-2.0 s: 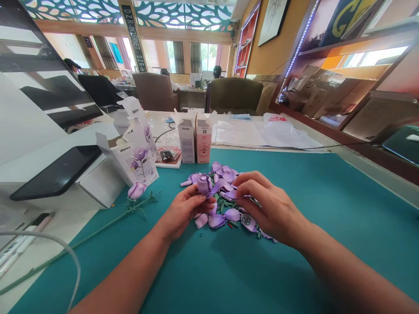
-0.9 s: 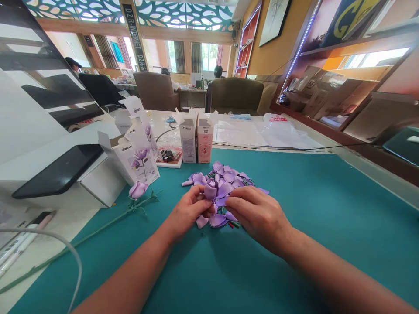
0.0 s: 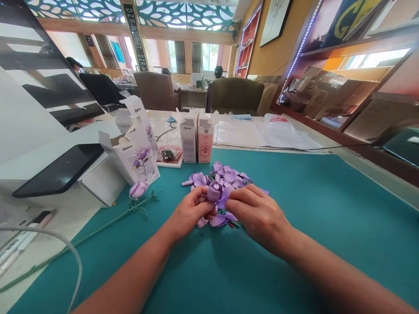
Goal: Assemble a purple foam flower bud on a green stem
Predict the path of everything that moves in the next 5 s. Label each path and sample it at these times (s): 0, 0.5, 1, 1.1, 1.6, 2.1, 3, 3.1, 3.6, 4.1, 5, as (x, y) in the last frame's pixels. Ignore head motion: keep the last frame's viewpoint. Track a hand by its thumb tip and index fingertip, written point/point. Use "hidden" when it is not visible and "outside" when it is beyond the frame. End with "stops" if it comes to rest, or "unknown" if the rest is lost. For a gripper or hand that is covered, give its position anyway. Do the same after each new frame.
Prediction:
purple flower head: (215, 192) (217, 194) (218, 195) (219, 195) (206, 182) (203, 182) (204, 184) (205, 184) (207, 186) (209, 188) (210, 192)
purple petal: hidden hidden hidden hidden (213, 207) (213, 206) (223, 200) (226, 196) (221, 199) stops
left hand: (220, 203)/(216, 198) (221, 206)/(217, 201) (223, 205)/(219, 201) (224, 205)/(219, 201) (209, 194)/(209, 187) (209, 196)/(209, 189) (209, 194)/(208, 190) (209, 194)/(207, 190) (209, 197)/(209, 192) (211, 199)/(211, 195) (212, 200)/(211, 199)
right hand: (231, 205)/(226, 213) (233, 203)/(227, 212) (235, 202)/(227, 211) (234, 202)/(227, 211) (229, 201)/(229, 205) (217, 207)/(210, 203) (229, 201)/(226, 204) (232, 198)/(227, 200) (228, 201)/(223, 203) (227, 203)/(224, 207) (227, 203)/(224, 207)

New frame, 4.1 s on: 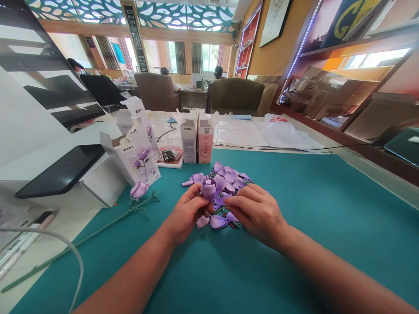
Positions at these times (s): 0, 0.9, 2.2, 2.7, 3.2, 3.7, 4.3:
purple flower head: (209, 188) (210, 192) (211, 192) (222, 201) (226, 199) (223, 202) (223, 205)
left hand: (211, 199)/(211, 195) (212, 200)/(212, 200) (213, 200)/(211, 200) (223, 213)/(221, 206) (218, 211)/(216, 207) (221, 209)/(219, 201) (222, 213)/(220, 204)
right hand: (227, 203)/(224, 207) (227, 203)/(224, 208) (227, 204)/(225, 202) (226, 208)/(216, 196) (230, 205)/(224, 194) (227, 206)/(221, 198) (226, 208)/(221, 203)

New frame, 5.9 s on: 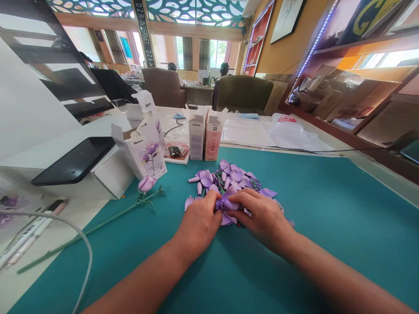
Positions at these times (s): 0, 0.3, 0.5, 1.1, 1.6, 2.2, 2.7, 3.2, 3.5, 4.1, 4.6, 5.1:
purple flower head: (228, 202) (229, 202) (229, 202) (229, 196) (227, 194) (227, 198) (227, 195) (230, 195) (231, 195) stops
left hand: (216, 209)/(223, 206) (216, 209)/(222, 205) (218, 210)/(224, 206) (228, 204)/(226, 199) (231, 198)/(225, 197) (230, 204)/(227, 200) (232, 201)/(226, 196) (231, 202)/(227, 197) (230, 202)/(228, 198) (231, 203)/(228, 198) stops
right hand: (229, 208)/(230, 208) (230, 208)/(230, 206) (230, 208)/(230, 207) (234, 203)/(228, 192) (238, 200)/(226, 194) (237, 202)/(228, 201) (238, 202)/(227, 202) (240, 198)/(232, 196) (241, 201)/(235, 206) (243, 202)/(240, 210) stops

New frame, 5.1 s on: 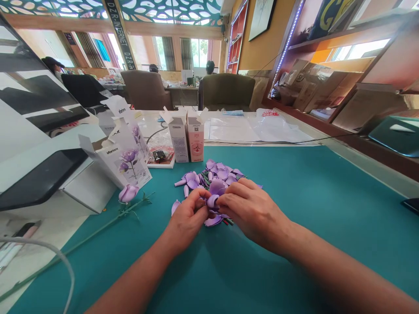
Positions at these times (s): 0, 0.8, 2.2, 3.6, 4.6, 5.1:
purple flower head: (215, 198) (214, 198) (210, 192) (200, 185) (199, 185) (206, 185)
purple petal: (226, 213) (226, 213) (226, 213) (224, 207) (223, 209) (219, 202)
left hand: (214, 205)/(213, 201) (214, 206)/(213, 200) (211, 198)/(206, 194) (204, 191)/(199, 188) (205, 191)/(202, 189) (209, 196)/(207, 193)
right hand: (221, 203)/(222, 213) (222, 202)/(220, 213) (232, 186)/(227, 190) (223, 209)/(222, 209) (226, 207)/(225, 212) (228, 202)/(222, 204)

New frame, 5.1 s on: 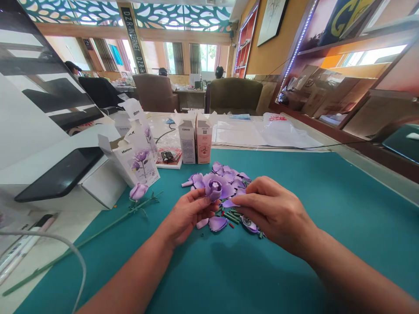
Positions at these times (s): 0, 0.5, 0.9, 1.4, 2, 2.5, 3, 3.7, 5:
purple flower head: (215, 187) (220, 188) (222, 189) (220, 188) (219, 189) (219, 189) (219, 189) (203, 177) (203, 177)
left hand: (217, 197)/(215, 194) (217, 199)/(213, 194) (217, 199)/(214, 193) (214, 197)/(210, 193) (212, 196)/(208, 192) (212, 195)/(210, 195) (214, 197)/(211, 195) (201, 186)/(197, 184) (201, 187)/(198, 184)
right hand: (238, 204)/(231, 205) (234, 202)/(232, 209) (235, 200)/(233, 206) (236, 198)/(233, 206) (235, 199)/(232, 203) (236, 200)/(232, 205) (235, 199)/(233, 206) (232, 198)/(230, 201) (224, 207)/(225, 211)

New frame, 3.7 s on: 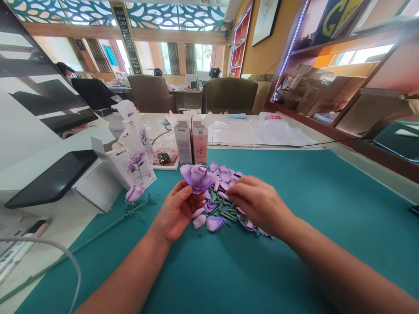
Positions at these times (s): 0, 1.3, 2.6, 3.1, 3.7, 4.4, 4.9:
purple flower head: (199, 178) (199, 178) (206, 182) (207, 182) (206, 182) (205, 181) (203, 180)
purple petal: hidden (219, 207) (218, 204) (219, 201) (219, 197) (218, 196) (216, 195)
left hand: (197, 187)/(193, 185) (196, 187)/(194, 185) (203, 193)/(200, 188) (204, 193)/(201, 188) (204, 192)/(200, 188) (205, 192)/(200, 187) (202, 190)/(199, 183)
right hand: (227, 197)/(226, 201) (220, 207)/(221, 211) (223, 207)/(224, 207) (223, 203)/(222, 204) (222, 202)/(222, 201) stops

